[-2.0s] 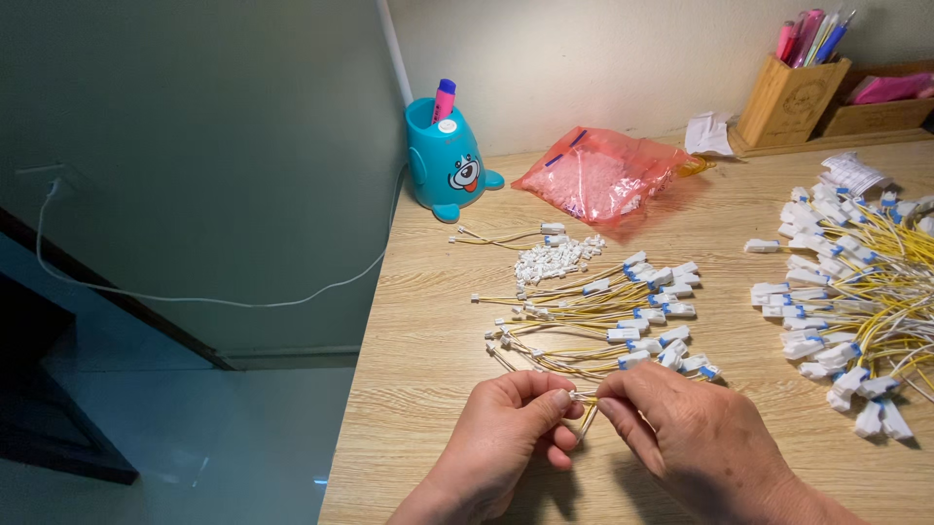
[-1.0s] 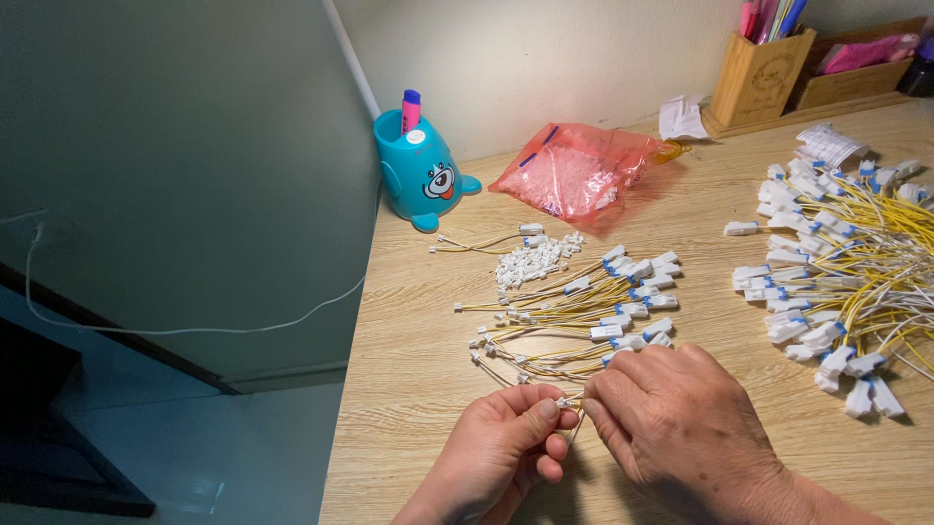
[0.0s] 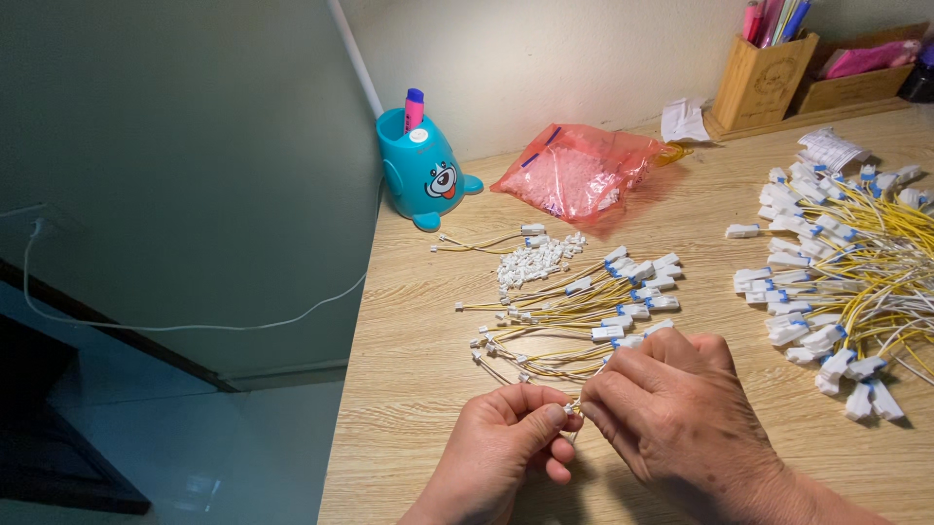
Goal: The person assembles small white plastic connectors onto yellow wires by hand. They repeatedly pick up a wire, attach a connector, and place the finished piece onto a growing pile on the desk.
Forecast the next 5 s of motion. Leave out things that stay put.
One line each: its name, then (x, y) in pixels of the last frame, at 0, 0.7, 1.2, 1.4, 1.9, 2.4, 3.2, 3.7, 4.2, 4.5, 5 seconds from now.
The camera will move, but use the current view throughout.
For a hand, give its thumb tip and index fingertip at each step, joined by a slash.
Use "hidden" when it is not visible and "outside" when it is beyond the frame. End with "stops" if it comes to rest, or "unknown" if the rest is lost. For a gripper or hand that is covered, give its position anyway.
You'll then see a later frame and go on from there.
yellow and white wire with connectors: (579, 408) (593, 401) (591, 389) (596, 384) (607, 394) (610, 401) (599, 399) (625, 408) stops
yellow and white wire with blue-white plug: hidden hidden hidden hidden hidden hidden hidden hidden (877, 349) (892, 314) (570, 407)
left hand: (570, 410)/(571, 409) (557, 401)/(561, 401) (511, 387)/(516, 391) (510, 391)/(515, 391) (516, 404)/(524, 411) (521, 411)/(531, 416) (578, 440)/(552, 404) (568, 393)/(549, 387) (551, 406)/(548, 404) (500, 383)/(500, 376) (575, 417)/(575, 410)
right hand: (580, 397)/(603, 411) (577, 410)/(588, 398) (637, 409)/(632, 412) (656, 371)/(621, 375) (678, 398)/(653, 348) (677, 400)/(651, 363) (642, 395)/(641, 378) outside/(923, 364) (872, 361)/(871, 351) (891, 316)/(880, 302) (575, 441)/(585, 441)

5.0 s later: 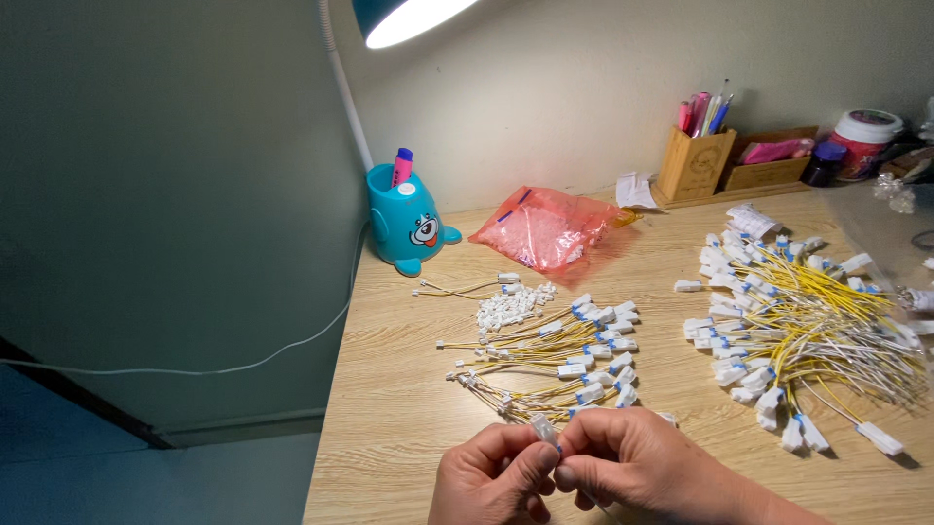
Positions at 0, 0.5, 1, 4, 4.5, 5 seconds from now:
yellow and white wire with blue-white plug: (549, 440) (495, 415) (480, 410) hidden hidden (447, 413)
bundle of yellow wires with connectors at both ends: (555, 362) (544, 361) (551, 372) (637, 228) (637, 242) (638, 237)
left hand: (554, 449)/(553, 443) (437, 383)/(455, 388) (422, 377)/(442, 383) unknown
right hand: (554, 474)/(564, 474) (524, 451)/(509, 345) (570, 416)/(554, 387) (638, 228)/(626, 239) (636, 264)/(607, 234) (663, 214)/(641, 199)

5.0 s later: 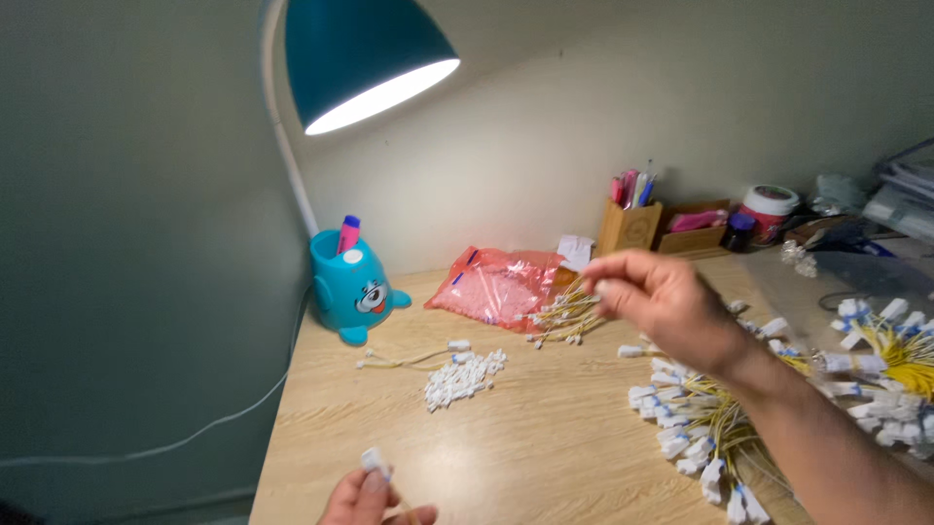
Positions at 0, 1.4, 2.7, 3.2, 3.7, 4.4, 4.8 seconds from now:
yellow and white wire with blue-white plug: (397, 499) outside outside outside (519, 519) (471, 511) (467, 518)
left hand: (379, 474)/(390, 485) (487, 507)/(493, 506) outside outside (455, 524)/outside (425, 446)/(424, 437) (442, 400)/(433, 410)
right hand: (602, 289)/(582, 274) (496, 498)/(504, 500) (549, 524)/(550, 517) (576, 505)/(582, 505) (572, 506)/(576, 497) (477, 509)/(478, 512) (470, 515)/(475, 516)

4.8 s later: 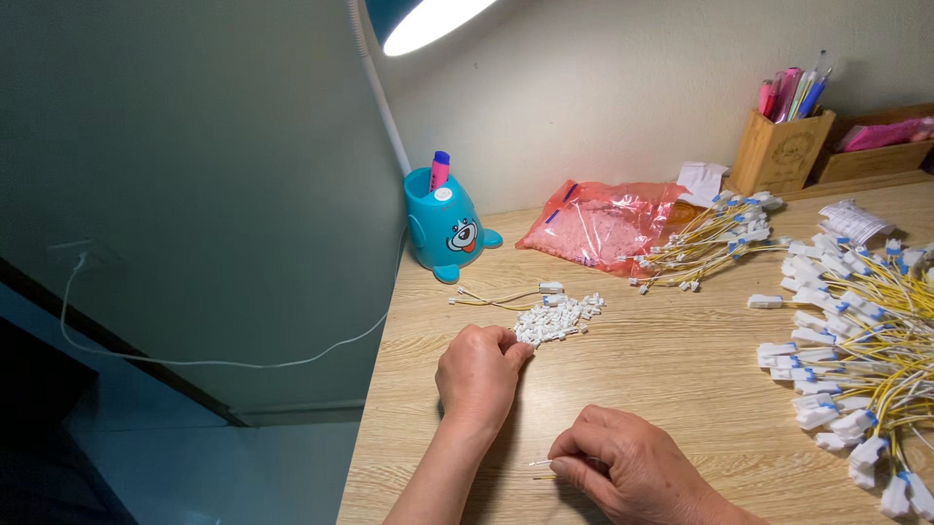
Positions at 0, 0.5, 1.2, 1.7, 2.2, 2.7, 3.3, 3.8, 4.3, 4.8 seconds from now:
yellow and white wire with blue-white plug: (550, 465) (554, 468) (553, 449) (560, 450) (562, 450) (566, 450) (566, 449) (563, 450) (561, 453) (578, 442)
small white plastic connector: (524, 344) (524, 371) (525, 417) (527, 430) (538, 437) (538, 436) (540, 440) stops
left hand: (528, 347)/(518, 356) (529, 367)/(525, 374) (522, 415)/(524, 405) (522, 424)/(529, 420) (537, 435)/(539, 425) (535, 434)/(535, 422) (536, 438)/(535, 424) stops
right hand: (554, 462)/(559, 465) (555, 464)/(560, 466) (562, 450)/(564, 460) (565, 447)/(565, 457) (568, 447)/(568, 453) (571, 449)/(576, 456) (575, 449)/(576, 455) (583, 454)/(577, 462) (561, 456)/(567, 464) (568, 457)/(561, 428)

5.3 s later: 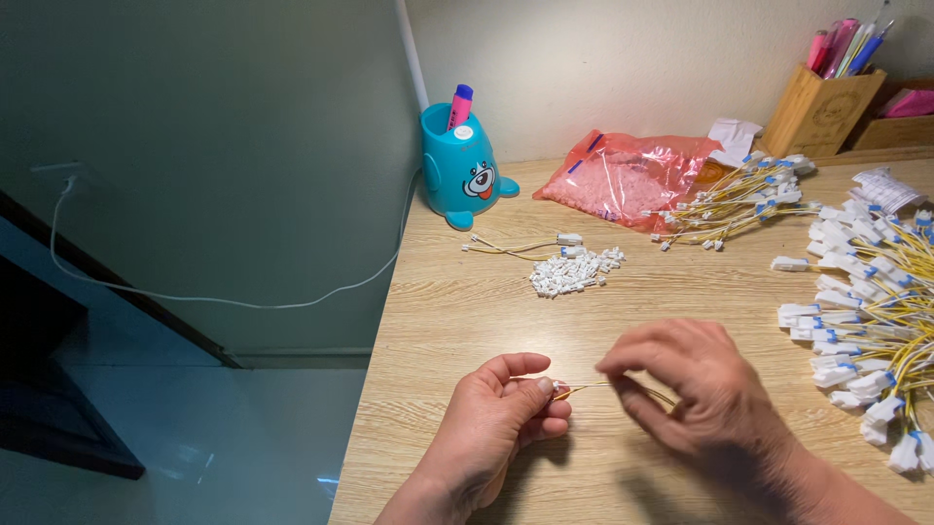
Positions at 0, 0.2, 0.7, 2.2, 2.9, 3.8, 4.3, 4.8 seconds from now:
yellow and white wire with blue-white plug: (620, 385) (571, 393) (578, 390) (578, 389) (576, 389) (576, 393) (578, 390) (582, 383)
left hand: (552, 381)/(548, 365) (552, 383)/(546, 365) (554, 381)/(542, 361) (557, 384)/(550, 367) (558, 383)/(549, 365) (563, 387)/(560, 376) (567, 391)/(570, 380) (561, 387)/(561, 374)
right hand: (614, 383)/(603, 372) (573, 400)/(567, 393) (582, 401)/(585, 413) (593, 379)/(596, 398) (584, 385)/(590, 395) (587, 385)/(590, 396) (586, 382)/(593, 392) (592, 378)/(598, 387)

